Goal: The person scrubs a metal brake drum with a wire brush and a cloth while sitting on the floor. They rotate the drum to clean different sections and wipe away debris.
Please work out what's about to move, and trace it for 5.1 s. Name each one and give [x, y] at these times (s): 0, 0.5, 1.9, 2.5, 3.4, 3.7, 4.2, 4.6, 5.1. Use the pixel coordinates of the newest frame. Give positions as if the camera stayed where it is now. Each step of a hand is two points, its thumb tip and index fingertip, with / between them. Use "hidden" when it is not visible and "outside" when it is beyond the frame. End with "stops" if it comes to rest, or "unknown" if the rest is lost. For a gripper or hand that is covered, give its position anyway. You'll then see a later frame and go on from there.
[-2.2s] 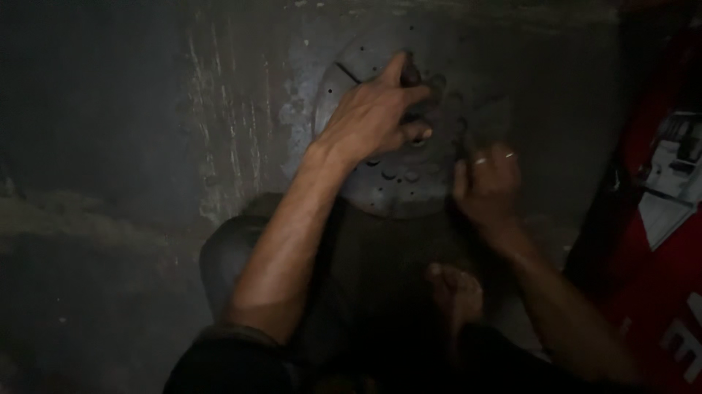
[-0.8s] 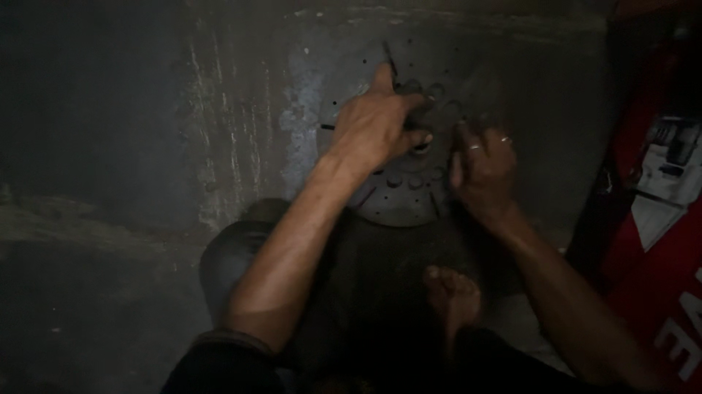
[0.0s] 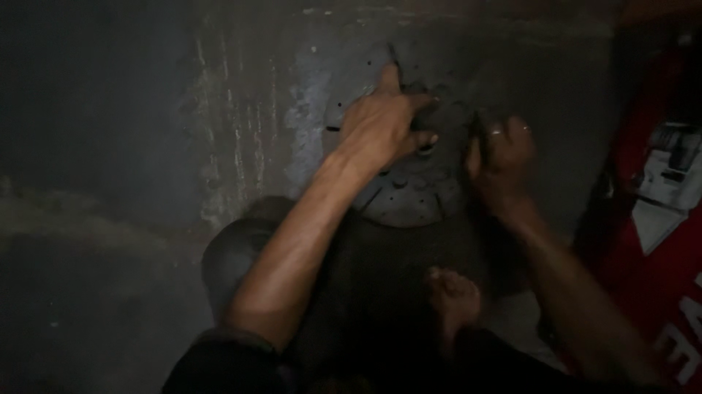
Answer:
right hand: [471, 144]/[474, 130] [475, 145]/[473, 122] [482, 144]/[483, 126] [486, 134]/[490, 114] [484, 127]/[484, 113] [478, 127]/[478, 106] [488, 123]/[491, 110] [485, 123]/[489, 107] [492, 120]/[495, 115]

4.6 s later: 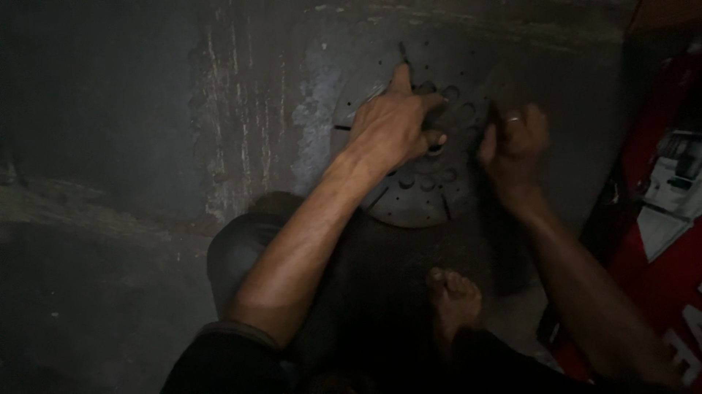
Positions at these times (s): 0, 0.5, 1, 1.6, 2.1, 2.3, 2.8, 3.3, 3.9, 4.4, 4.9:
right hand: [489, 131]/[493, 116] [496, 129]/[500, 125] [501, 126]/[504, 117] [503, 120]/[507, 110] [497, 118]/[497, 97] [501, 116]/[500, 95] [508, 107]/[512, 96] [505, 103]/[517, 86] [508, 121]/[507, 101] [506, 129]/[508, 123] [502, 141]/[501, 127]

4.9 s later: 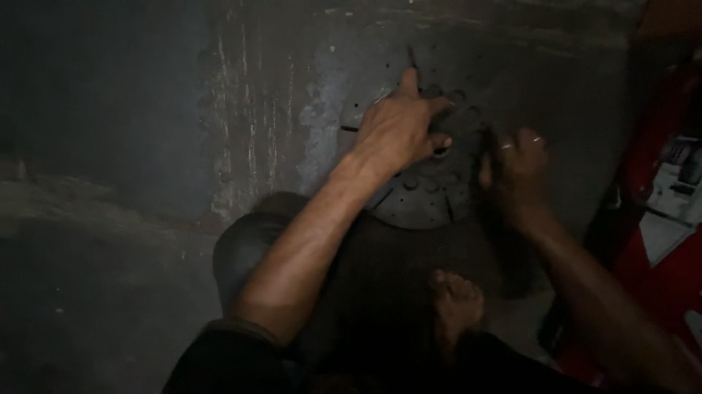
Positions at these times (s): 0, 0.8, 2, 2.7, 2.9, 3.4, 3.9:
right hand: [504, 143]/[504, 130] [508, 147]/[510, 143] [507, 154]/[508, 149] [517, 155]/[516, 149] [513, 162]/[513, 151] [509, 168]/[514, 159] [505, 172]/[514, 161]

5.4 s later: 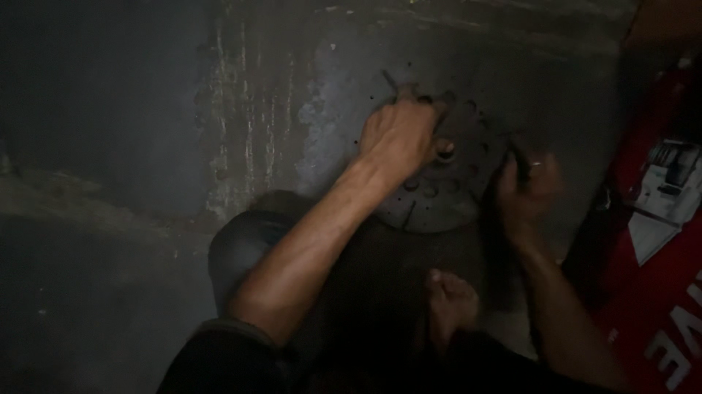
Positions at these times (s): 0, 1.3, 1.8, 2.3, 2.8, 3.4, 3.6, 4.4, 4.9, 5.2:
round perforated metal brake drum: [438, 143] [430, 166] [432, 193] [447, 222] [452, 238] [458, 240] stops
small green wire brush: [520, 160] [545, 212] [510, 227] [503, 242] [510, 245] [504, 241] [507, 243] [508, 242] [501, 239] [502, 239]
crumpled blue cloth: hidden hidden [364, 155] [359, 260] [367, 290] [373, 295] [375, 293] [378, 296] stops
left hand: [450, 149]/[443, 112] [434, 183]/[440, 158] [385, 176]/[352, 142] [398, 219]/[358, 223] [403, 238]/[386, 238] [407, 243]/[392, 240] [408, 241]/[390, 248] [416, 244]/[405, 240] [417, 245]/[401, 242] [417, 243]/[399, 250]
right hand: [516, 157]/[520, 149] [546, 192]/[552, 170] [508, 241]/[515, 210] [503, 252]/[506, 223] [514, 261]/[517, 222] [509, 252]/[505, 232] [509, 256]/[509, 225] [512, 259]/[507, 236] [507, 252]/[504, 230] [509, 251]/[503, 235]

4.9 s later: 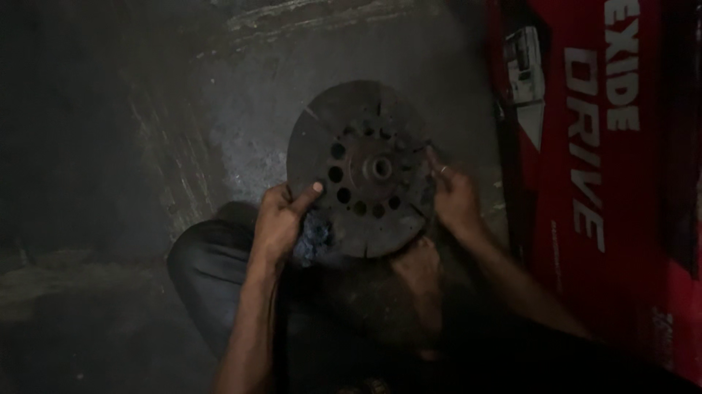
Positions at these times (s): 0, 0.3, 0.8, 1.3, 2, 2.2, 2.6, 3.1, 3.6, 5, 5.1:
left hand: [321, 180]/[322, 188] [324, 180]/[322, 195] [326, 181]/[324, 194] [323, 180]/[324, 190] [324, 179]/[320, 191] [323, 181]/[319, 194] [322, 183]/[310, 201] [322, 182]/[315, 198] [317, 181]/[317, 189] stops

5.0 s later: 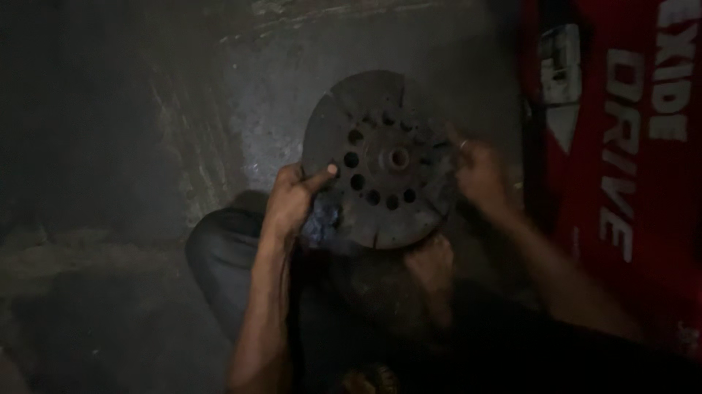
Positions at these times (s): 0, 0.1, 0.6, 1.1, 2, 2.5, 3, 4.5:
round perforated metal brake drum: [382, 159] [384, 168] [354, 133] [358, 141] [352, 145] stops
small green wire brush: [454, 147] [452, 159] [439, 166] [431, 140] [420, 154] [425, 153] [429, 152] [428, 135]
crumpled blue cloth: [322, 220] [323, 228] [327, 230] [335, 236] [332, 240] stops
left hand: [334, 167]/[333, 177] [338, 167]/[331, 178] [318, 176]/[319, 183] [321, 188]/[323, 193] [319, 189]/[323, 192] [323, 190]/[328, 200] [321, 190]/[326, 200] [318, 192]/[322, 199]
right hand: [464, 163]/[455, 150] [461, 165]/[449, 138] [446, 173]/[437, 154] [443, 163]/[426, 133] [436, 163]/[419, 137] [440, 158]/[425, 136] [438, 158]/[429, 140] [431, 145]/[421, 137]

